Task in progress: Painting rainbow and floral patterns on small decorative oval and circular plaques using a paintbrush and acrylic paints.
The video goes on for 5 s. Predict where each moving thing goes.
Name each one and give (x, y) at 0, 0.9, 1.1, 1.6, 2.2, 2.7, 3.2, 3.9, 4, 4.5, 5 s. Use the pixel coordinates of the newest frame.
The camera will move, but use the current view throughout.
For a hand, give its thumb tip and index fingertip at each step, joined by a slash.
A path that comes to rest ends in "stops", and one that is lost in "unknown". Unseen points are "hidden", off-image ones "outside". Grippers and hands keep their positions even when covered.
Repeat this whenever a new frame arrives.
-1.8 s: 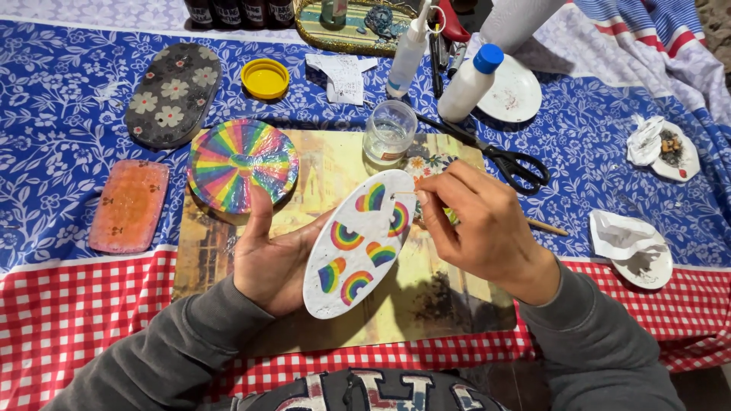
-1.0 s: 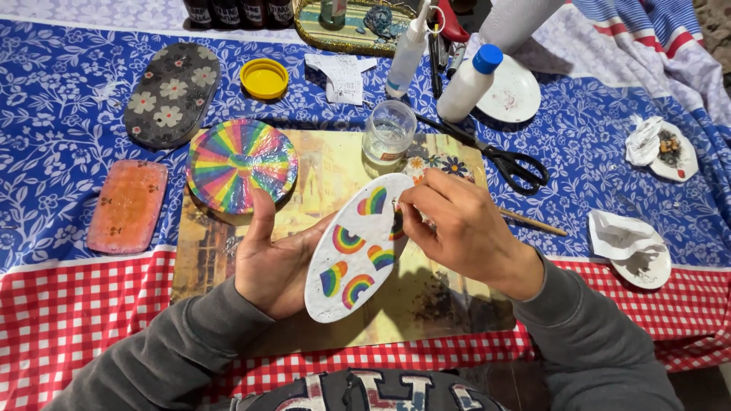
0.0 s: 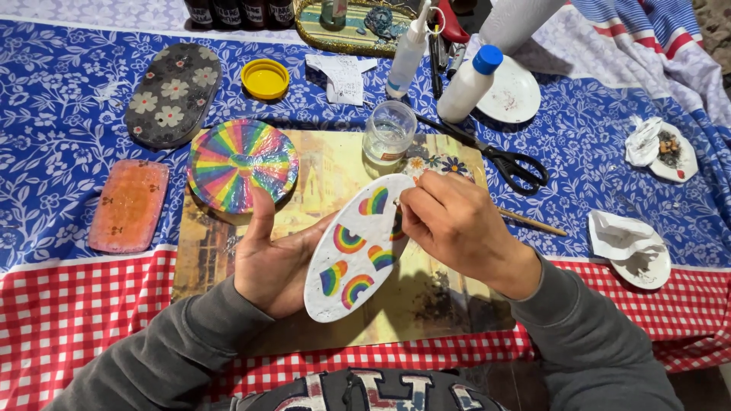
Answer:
thin toothpick: hidden hidden hidden (405, 204) hidden hidden (421, 199) (411, 205) (409, 204) (408, 204) hidden
right hand: (405, 207)/(409, 201) (407, 213)/(408, 204) (404, 214)/(407, 205) (411, 213)/(419, 205) (408, 209)/(416, 205) (407, 210)/(415, 206) (442, 200)/(443, 193) (427, 218)/(427, 199) (423, 222)/(422, 205) (423, 214)/(424, 199) (414, 216)/(413, 201)

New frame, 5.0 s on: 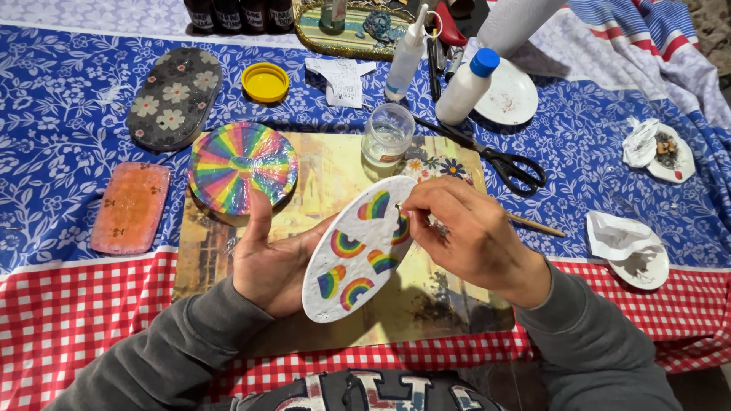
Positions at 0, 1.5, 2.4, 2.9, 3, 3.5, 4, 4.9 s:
thin toothpick: hidden hidden hidden (411, 204) (430, 192) (412, 210) (403, 211) hidden
right hand: (411, 219)/(410, 204) (407, 219)/(410, 208) (407, 223)/(408, 211) (416, 217)/(422, 205) (436, 206)/(445, 196) (421, 218)/(432, 207) (411, 222)/(420, 212) (410, 219)/(415, 208)

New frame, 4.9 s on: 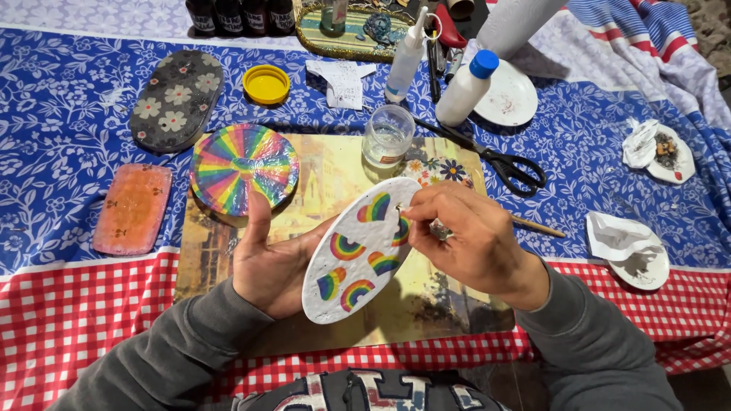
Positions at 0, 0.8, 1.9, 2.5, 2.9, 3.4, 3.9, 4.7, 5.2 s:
thin toothpick: hidden (418, 186) (403, 206) (399, 209) hidden hidden hidden (408, 202) (403, 207)
right hand: (411, 220)/(416, 209) (451, 181)/(446, 174) (416, 214)/(418, 201) (407, 216)/(413, 207) (408, 214)/(417, 206) (405, 213)/(413, 207) (410, 211)/(418, 202) (418, 213)/(428, 206) (411, 215)/(423, 207)

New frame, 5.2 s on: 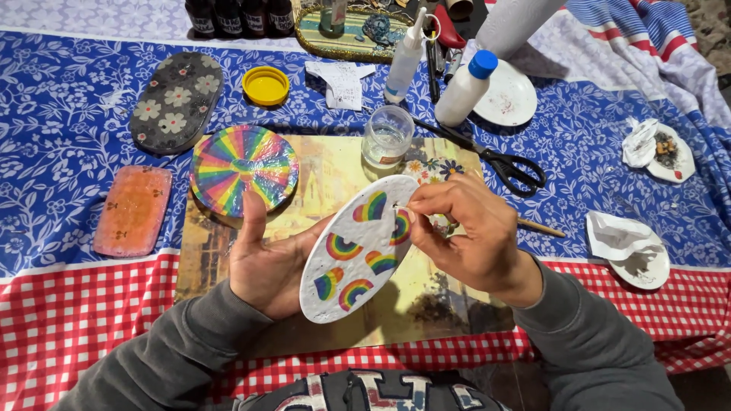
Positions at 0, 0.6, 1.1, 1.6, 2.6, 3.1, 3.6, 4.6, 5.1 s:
white oval plaque with rainbows: (359, 249) (359, 247) (358, 249) (348, 237) (130, 149) (71, 89) (78, 87) (65, 104) (65, 104)
thin toothpick: (403, 207) (418, 197) (400, 206) (466, 173) (452, 201) (448, 225) (456, 230) (519, 172) (503, 170)
left hand: (244, 192)/(368, 209) (244, 193)/(368, 211) (245, 194)/(369, 214) (235, 189)/(354, 202) outside/(119, 101) outside/(27, 40) outside/(46, 55) (181, 155)/(161, 169) (240, 171)/(186, 163)
right hand: (411, 214)/(423, 207) (423, 208)/(436, 204) (408, 211)/(419, 206) (455, 178)/(467, 170) (463, 200)/(468, 192) (457, 226)/(460, 220) (462, 234)/(468, 226) (524, 182)/(526, 173) (292, 167)/(290, 167)

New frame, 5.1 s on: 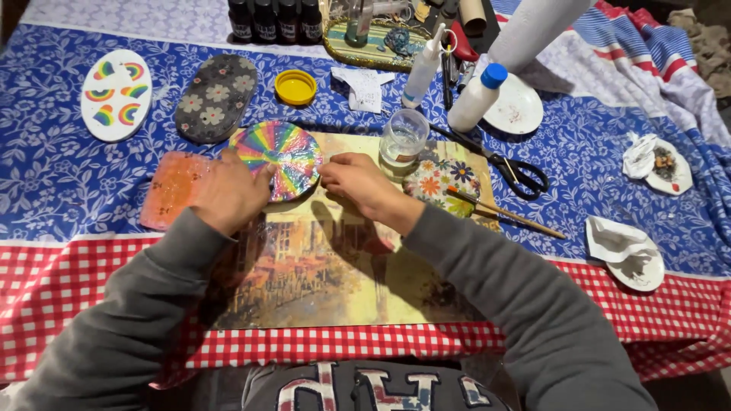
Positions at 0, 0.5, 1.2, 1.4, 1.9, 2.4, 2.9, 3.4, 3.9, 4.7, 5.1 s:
round rainbow-striped plaque: (278, 161) (293, 173) (365, 236) (356, 229) (359, 228) (369, 230) (371, 235) stops
wooden paintbrush: (506, 213) (506, 213) (506, 213) (515, 220) (542, 140) (548, 70) (517, 87) (502, 92) (506, 90) (499, 97) (497, 99)
left hand: (273, 167)/(227, 159) (290, 190)/(227, 153) (310, 222)/(359, 223) (305, 209)/(350, 207) (305, 217)/(351, 218) (322, 208)/(373, 213) (322, 210)/(375, 216) (320, 218)/(365, 222) (320, 213)/(364, 213) stops
right hand: (320, 166)/(318, 167) (334, 185)/(339, 174) (490, 234)/(493, 211) (513, 237)/(519, 214) (547, 139)/(545, 121) (488, 94)/(475, 101) (460, 99)/(458, 102) (465, 101)/(457, 109) (476, 90)/(468, 108) (486, 93)/(480, 100) (488, 87)/(484, 104)

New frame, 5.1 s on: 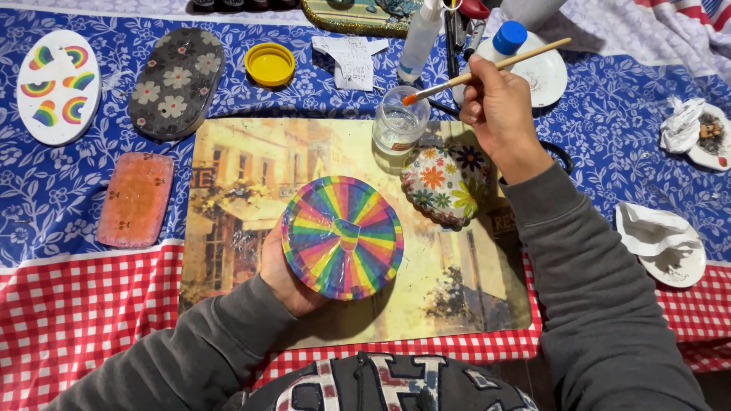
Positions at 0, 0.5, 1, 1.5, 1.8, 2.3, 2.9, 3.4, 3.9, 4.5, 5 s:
wooden paintbrush: (487, 71) (477, 98) (470, 231) (490, 214) (471, 237) (473, 216) (488, 182) (550, 54) (497, 68) (497, 67) (490, 70)
left hand: (296, 205)/(344, 203) (293, 200)/(343, 197) (289, 188)/(347, 188) (294, 193)/(352, 193) (296, 195)/(353, 194) (297, 196)/(353, 195) (294, 194)/(351, 192) (287, 196)/(343, 193) (291, 197)/(342, 195) stops
right hand: (477, 57)/(472, 77) (463, 101)/(451, 121) (390, 249)/(387, 249) (398, 209)/(401, 206) (385, 241)/(382, 231) (387, 207)/(391, 201) (406, 181)/(412, 182) (480, 67)/(481, 87) (456, 77)/(451, 88) (474, 70)/(473, 80) (472, 62)/(475, 85)

